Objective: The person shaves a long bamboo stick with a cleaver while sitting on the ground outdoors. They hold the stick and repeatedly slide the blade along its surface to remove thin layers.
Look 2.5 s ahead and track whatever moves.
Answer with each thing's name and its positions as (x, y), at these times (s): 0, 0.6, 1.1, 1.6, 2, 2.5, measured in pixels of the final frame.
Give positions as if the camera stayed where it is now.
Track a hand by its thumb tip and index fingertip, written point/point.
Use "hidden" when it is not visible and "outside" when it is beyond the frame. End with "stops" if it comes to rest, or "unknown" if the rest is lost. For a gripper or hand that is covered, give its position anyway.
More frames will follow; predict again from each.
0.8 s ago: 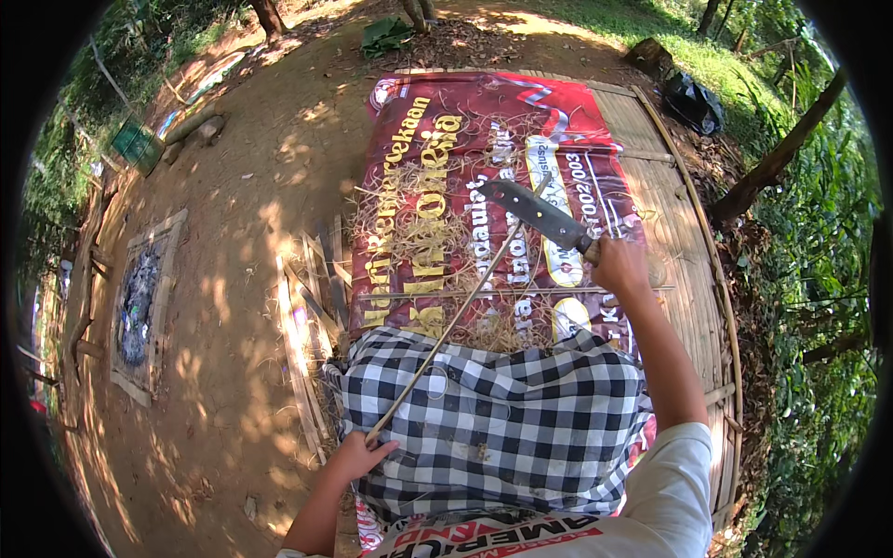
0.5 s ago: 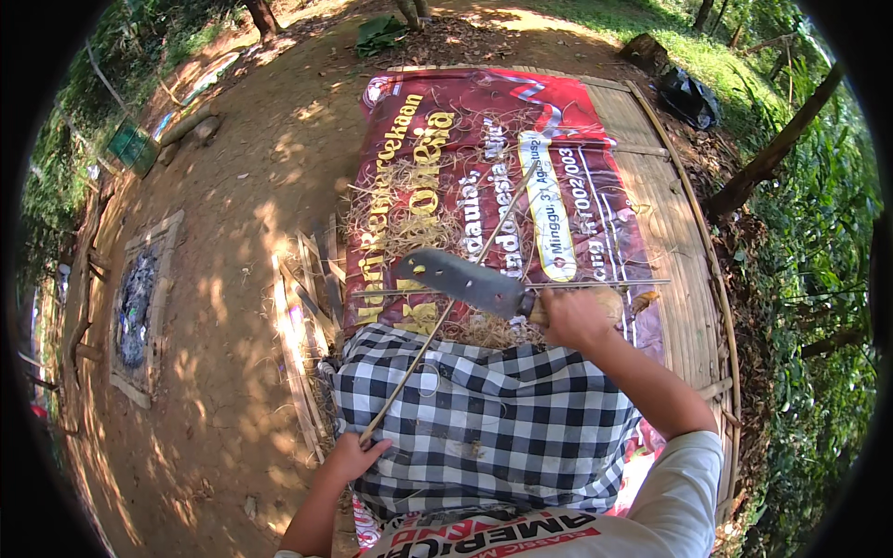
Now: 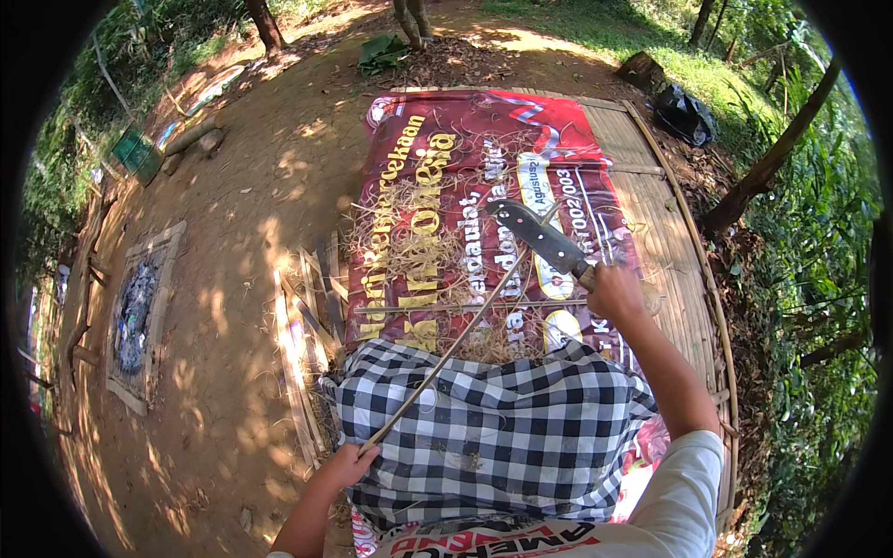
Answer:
cleaver with wooden handle: (551, 244) (480, 330) (617, 242) (482, 299) (482, 308) (467, 358)
long thin bamboo stick: (470, 326) (450, 353) (466, 326) (438, 378) (438, 378) (447, 391)
right hand: (601, 289)/(606, 279) (552, 328)/(554, 315) (631, 308)/(639, 304) (538, 377)/(541, 356) (529, 384)/(525, 367) (497, 433)/(496, 417)

